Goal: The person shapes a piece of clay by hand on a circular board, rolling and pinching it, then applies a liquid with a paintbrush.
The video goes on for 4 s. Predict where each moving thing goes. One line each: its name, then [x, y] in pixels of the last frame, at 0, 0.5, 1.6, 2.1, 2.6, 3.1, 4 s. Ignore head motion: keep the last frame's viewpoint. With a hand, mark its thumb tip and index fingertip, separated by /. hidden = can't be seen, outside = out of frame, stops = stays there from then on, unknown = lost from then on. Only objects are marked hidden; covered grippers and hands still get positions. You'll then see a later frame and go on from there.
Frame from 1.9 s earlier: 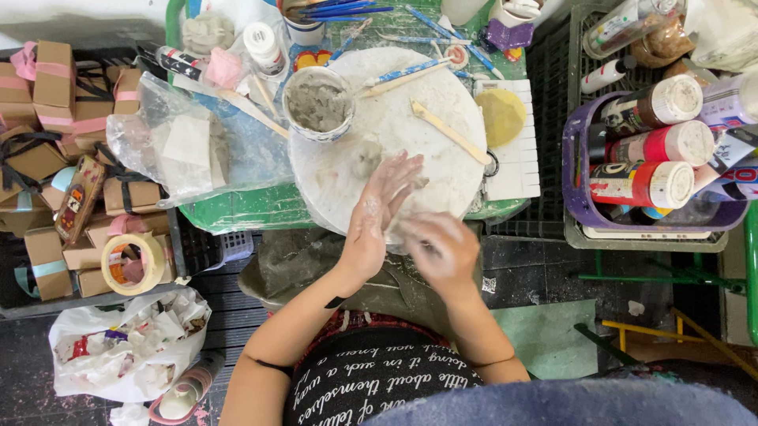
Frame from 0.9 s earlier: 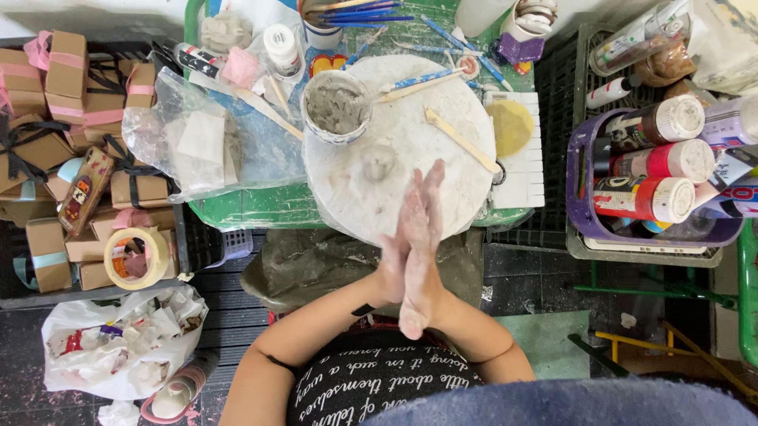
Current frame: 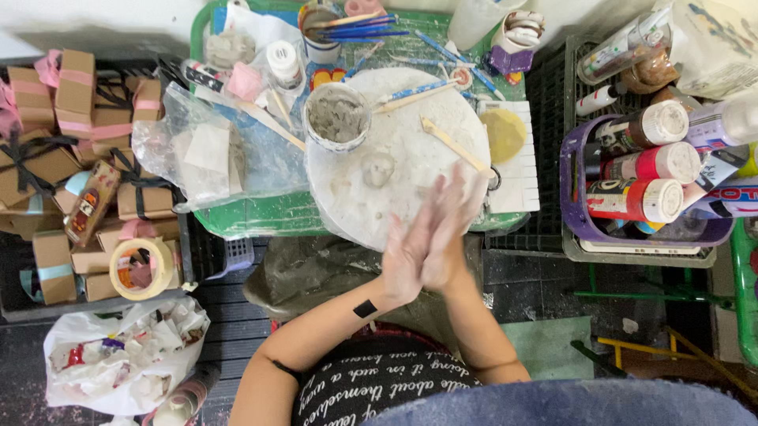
small clay ball: hidden [409, 248] [408, 232] [377, 233] [344, 231] [369, 216] [362, 209]
left hand: [387, 213]/[440, 188] [374, 180]/[434, 162] [353, 217]/[385, 194] [366, 253]/[363, 235] [345, 237]/[343, 220] [367, 222]/[365, 212] [353, 227]/[356, 209]
right hand: [457, 218]/[474, 172] [412, 249]/[424, 234] [420, 247]/[414, 236] [401, 238]/[392, 229] [405, 221]/[405, 209] [392, 219]/[399, 205] [382, 214]/[383, 196]

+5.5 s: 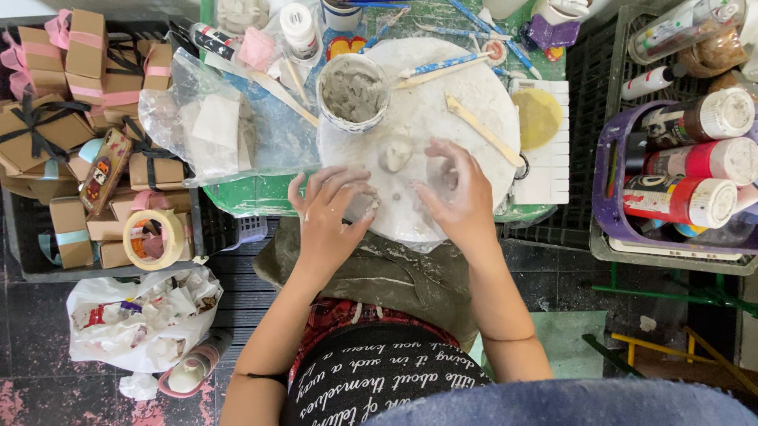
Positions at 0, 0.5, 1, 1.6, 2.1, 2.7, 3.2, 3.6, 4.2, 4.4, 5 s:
grey clay figurine: [397, 154] [399, 153] [408, 155] [426, 176] [421, 179] [417, 180] [415, 177] [412, 183] stops
small clay ball: [374, 201] [377, 191] [378, 186] [392, 196] [391, 196] [388, 196] hidden hidden hidden hidden hidden
left hand: [374, 208]/[370, 193] [375, 198]/[372, 183] [375, 198]/[377, 176] [387, 204]/[379, 189] [388, 203]/[382, 193] [385, 202]/[381, 194] [387, 205]/[382, 195] [383, 204]/[382, 198] [385, 208]/[379, 200] [384, 209]/[377, 206] [385, 212]/[382, 200]
right hand: [416, 191]/[436, 144] [400, 181]/[400, 117] [403, 182]/[410, 121] [417, 205]/[439, 136] [412, 206]/[437, 139] [410, 206]/[429, 141] [411, 205]/[428, 134] [408, 210]/[421, 139] [408, 213]/[421, 141] [405, 213]/[424, 140] [406, 213]/[428, 139]

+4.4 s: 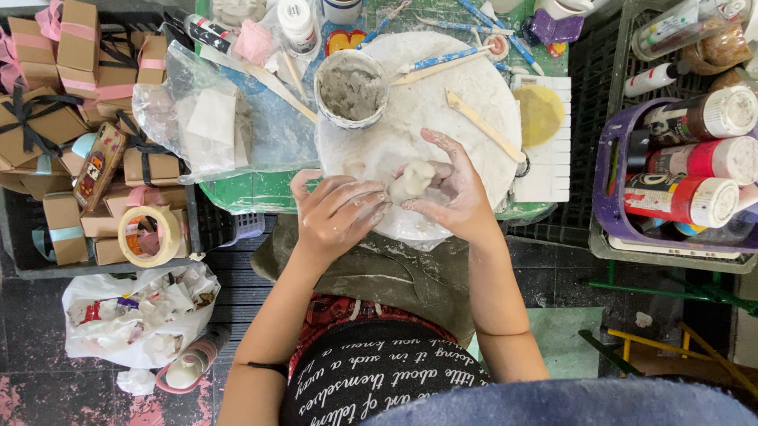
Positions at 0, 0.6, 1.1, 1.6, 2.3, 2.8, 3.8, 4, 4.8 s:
grey clay figurine: [411, 181] [414, 179] [408, 178] [390, 161] [374, 160] [378, 162] [386, 172] [387, 173] [392, 174]
left hand: [384, 204]/[376, 201] [384, 208]/[381, 195] [384, 202]/[376, 155] [376, 190]/[379, 139] [374, 183]/[362, 138] [384, 186]/[367, 146] [391, 188]/[370, 153] [391, 190]/[373, 151] [387, 195]/[379, 155]
right hand: [405, 208]/[425, 134] [405, 208]/[428, 133] [403, 206]/[446, 111] [401, 187]/[415, 104] [396, 199]/[403, 185] [402, 193]/[410, 181] [411, 189]/[420, 173] [411, 188]/[416, 180] [409, 188]/[424, 156]

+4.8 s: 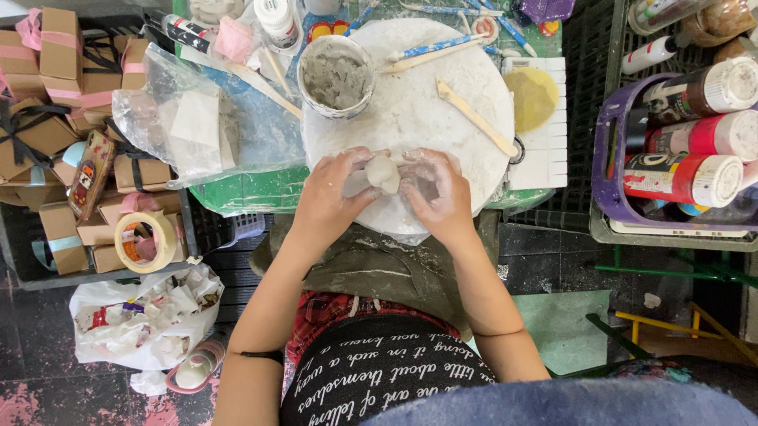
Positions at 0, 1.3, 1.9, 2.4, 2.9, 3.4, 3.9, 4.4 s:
grey clay figurine: [381, 173] [379, 167] [381, 171] [377, 172] [388, 178] [384, 160] stops
left hand: [378, 194]/[367, 154] [389, 185]/[363, 150] [388, 186]/[360, 155] [386, 185]/[356, 158] [392, 195]/[367, 163] [381, 184]/[370, 140] [381, 183]/[373, 136] [368, 189]/[363, 137]
right hand: [401, 186]/[414, 152] [405, 184]/[414, 164] [409, 182]/[411, 169] [405, 186]/[406, 170] [416, 183]/[416, 171] [436, 164]/[433, 152] [417, 171]/[414, 156] [408, 182]/[409, 163]

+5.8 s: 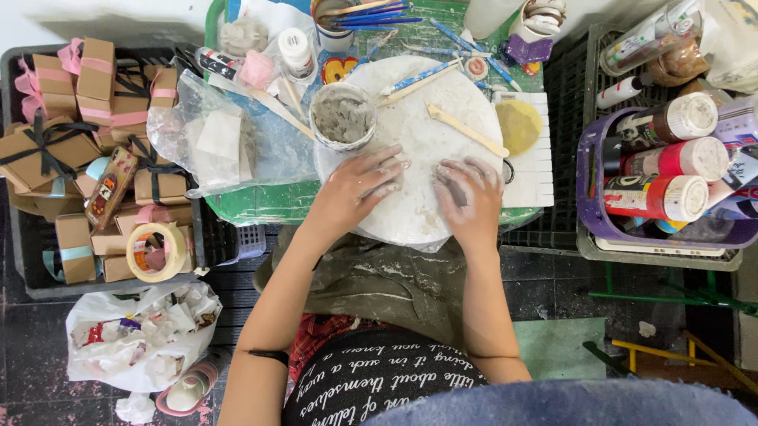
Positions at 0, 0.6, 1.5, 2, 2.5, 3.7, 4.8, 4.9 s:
left hand: [390, 192]/[403, 168] [392, 198]/[406, 173] [395, 199]/[407, 175] [392, 201]/[405, 172] [394, 209]/[383, 137] [396, 206]/[381, 142] [398, 207]/[381, 147] [397, 210]/[379, 151]
right hand: [437, 186]/[442, 170] [408, 197]/[414, 188] [414, 197]/[419, 184] [416, 197]/[420, 181] [417, 191]/[419, 174] [420, 189]/[422, 172] [448, 171]/[444, 145] [445, 170]/[450, 141]

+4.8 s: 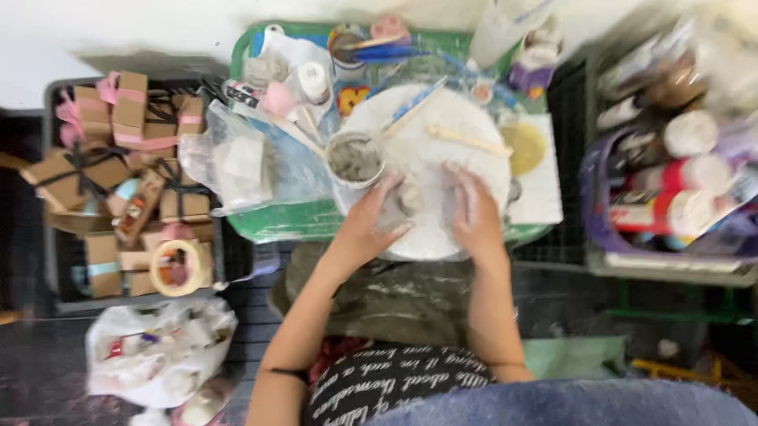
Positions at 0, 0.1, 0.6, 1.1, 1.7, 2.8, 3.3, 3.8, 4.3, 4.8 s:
grey clay figurine: [409, 195] [409, 195] [409, 195] [415, 200] [417, 191] [421, 189] [460, 182] [438, 182] stops
left hand: [409, 228]/[393, 172] [409, 230]/[392, 175] [396, 238]/[385, 201] [407, 233]/[393, 197] [409, 225]/[397, 215] [403, 218]/[397, 209] [433, 227]/[421, 199] [433, 216]/[417, 190] [431, 228]/[417, 189] [424, 232]/[412, 184]
right hand: [456, 194]/[452, 169] [454, 193]/[458, 166] [427, 224]/[424, 184] [430, 221]/[425, 179] [419, 218]/[429, 172] [415, 216]/[435, 172] [478, 182]/[463, 163] [454, 187]/[440, 170] stops

